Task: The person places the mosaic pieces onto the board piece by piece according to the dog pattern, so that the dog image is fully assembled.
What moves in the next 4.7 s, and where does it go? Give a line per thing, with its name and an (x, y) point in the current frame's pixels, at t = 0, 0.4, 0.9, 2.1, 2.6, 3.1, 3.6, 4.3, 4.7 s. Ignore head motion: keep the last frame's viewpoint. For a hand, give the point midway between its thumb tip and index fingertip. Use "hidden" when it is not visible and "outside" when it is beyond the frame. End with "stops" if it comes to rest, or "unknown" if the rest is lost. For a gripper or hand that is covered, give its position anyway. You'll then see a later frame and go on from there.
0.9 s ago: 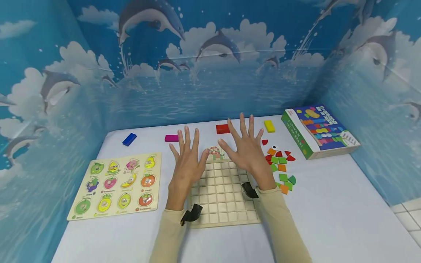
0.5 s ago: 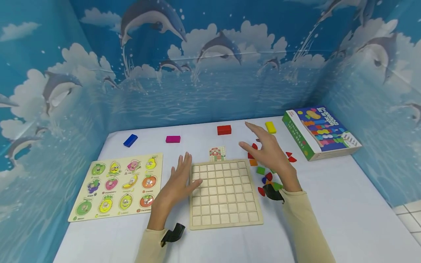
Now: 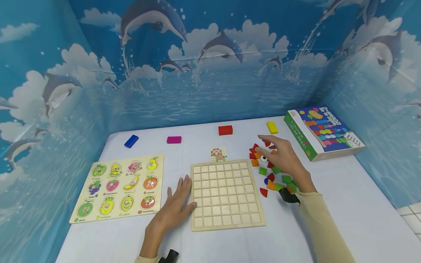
red quarter-circle mosaic piece: (252, 150) (252, 150) (251, 150) (252, 148) (243, 151) (232, 156) (219, 163) (207, 168) (204, 167)
right hand: (264, 143) (261, 148) (258, 148) (257, 150) (248, 152) (238, 157) (226, 166) (211, 168) (210, 168)

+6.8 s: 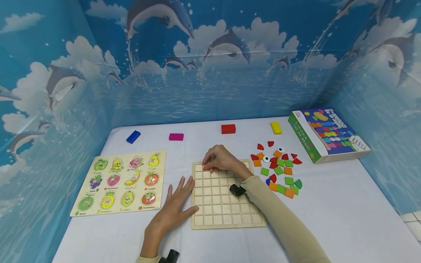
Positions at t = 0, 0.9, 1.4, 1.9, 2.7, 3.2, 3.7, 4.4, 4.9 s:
orange square mosaic piece: (257, 163) (257, 163) (257, 163) (257, 163) (257, 163) (236, 163) (215, 166) stops
right hand: (210, 167) (235, 151) (260, 148) (265, 161) (263, 162) (241, 160) (221, 163) (220, 165) (241, 157)

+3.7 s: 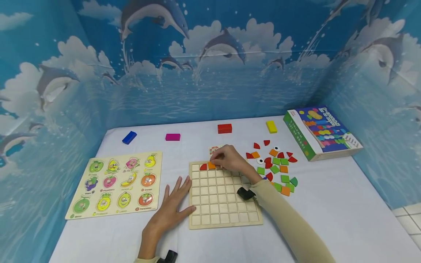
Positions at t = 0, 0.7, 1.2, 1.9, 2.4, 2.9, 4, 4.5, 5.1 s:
red quarter-circle mosaic piece: (249, 156) (249, 156) (249, 155) (249, 154) (249, 155) (240, 155) (221, 165) stops
right hand: (218, 163) (216, 164) (238, 156) (254, 154) (257, 155) (247, 153) (227, 163) (225, 164) (225, 167)

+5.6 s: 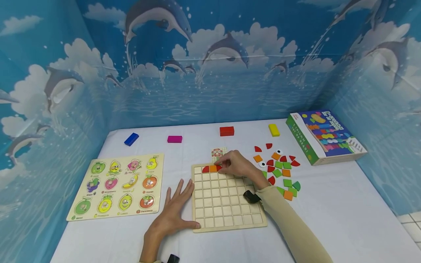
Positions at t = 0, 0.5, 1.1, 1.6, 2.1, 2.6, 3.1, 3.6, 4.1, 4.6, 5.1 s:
red quarter-circle mosaic piece: (258, 149) (258, 149) (258, 149) (258, 149) (258, 149) (257, 148) (257, 147) (254, 149) (237, 159) (218, 169) (210, 181)
right hand: (223, 168) (225, 168) (227, 168) (251, 147) (262, 152) (264, 154) (262, 148) (260, 149) (242, 160) (225, 171) (216, 183)

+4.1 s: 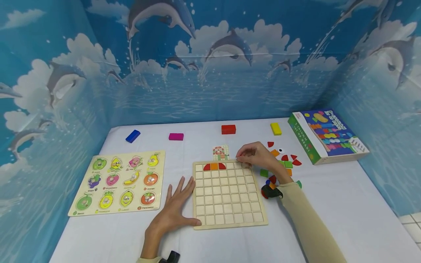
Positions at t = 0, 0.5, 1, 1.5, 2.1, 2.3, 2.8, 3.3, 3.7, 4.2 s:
red quarter-circle mosaic piece: (239, 157) (220, 167) (212, 179) (208, 178) (200, 175) stops
right hand: (243, 158) (227, 170) (217, 182) (213, 179) (206, 174) (204, 173) (203, 174) (206, 172) (228, 151) (261, 148)

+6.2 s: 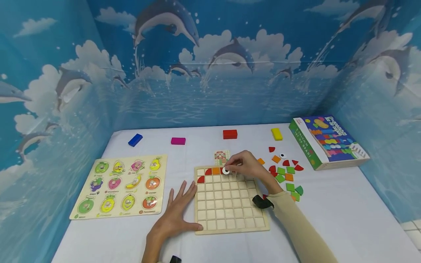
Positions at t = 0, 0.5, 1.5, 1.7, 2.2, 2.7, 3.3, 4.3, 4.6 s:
white round eye mosaic piece: (226, 170) (213, 177) (209, 179) stops
small red wedge mosaic piece: (295, 162) (295, 162) (295, 162) (295, 162) (295, 162) (295, 162) (295, 162) (259, 159) (249, 163)
right hand: (233, 169) (219, 174) (215, 175) (222, 170) (260, 153) (295, 156) (300, 162) (266, 161) (253, 165)

